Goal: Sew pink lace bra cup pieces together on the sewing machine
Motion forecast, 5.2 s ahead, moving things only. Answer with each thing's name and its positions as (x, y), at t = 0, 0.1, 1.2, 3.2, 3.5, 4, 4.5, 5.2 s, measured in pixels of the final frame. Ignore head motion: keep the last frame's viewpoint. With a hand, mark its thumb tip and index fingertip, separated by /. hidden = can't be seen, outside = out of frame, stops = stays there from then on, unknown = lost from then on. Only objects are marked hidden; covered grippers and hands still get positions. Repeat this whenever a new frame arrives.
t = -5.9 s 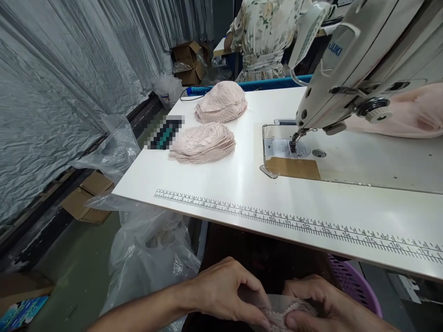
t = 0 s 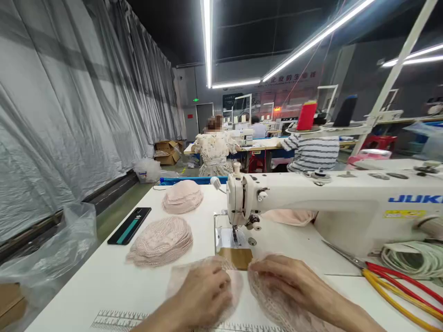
small stack of pink lace cup pieces: (204, 284) (198, 283) (208, 266) stops
large stack of pink lace cup pieces: (284, 299) (280, 297) hidden (318, 237) stops
left hand: (220, 291)/(222, 293) (225, 298)/(229, 300) unknown

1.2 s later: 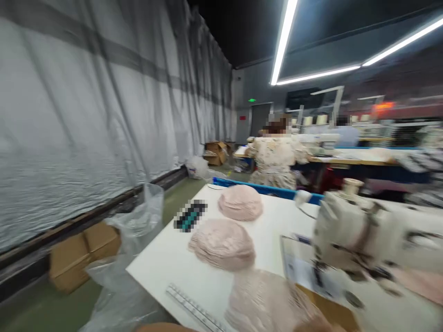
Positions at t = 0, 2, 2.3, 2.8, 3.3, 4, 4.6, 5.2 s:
sheer pink mesh lining piece: hidden hidden hidden hidden hidden outside (432, 290) hidden

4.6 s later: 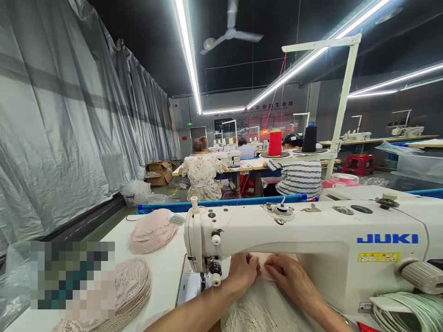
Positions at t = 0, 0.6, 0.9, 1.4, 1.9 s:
sheer pink mesh lining piece: (263, 266) (371, 301) outside outside outside
left hand: (262, 255)/(260, 260) (267, 257)/(262, 253) outside unknown
right hand: (261, 264)/(265, 268) (362, 274)/(352, 269) outside/(268, 320) outside outside

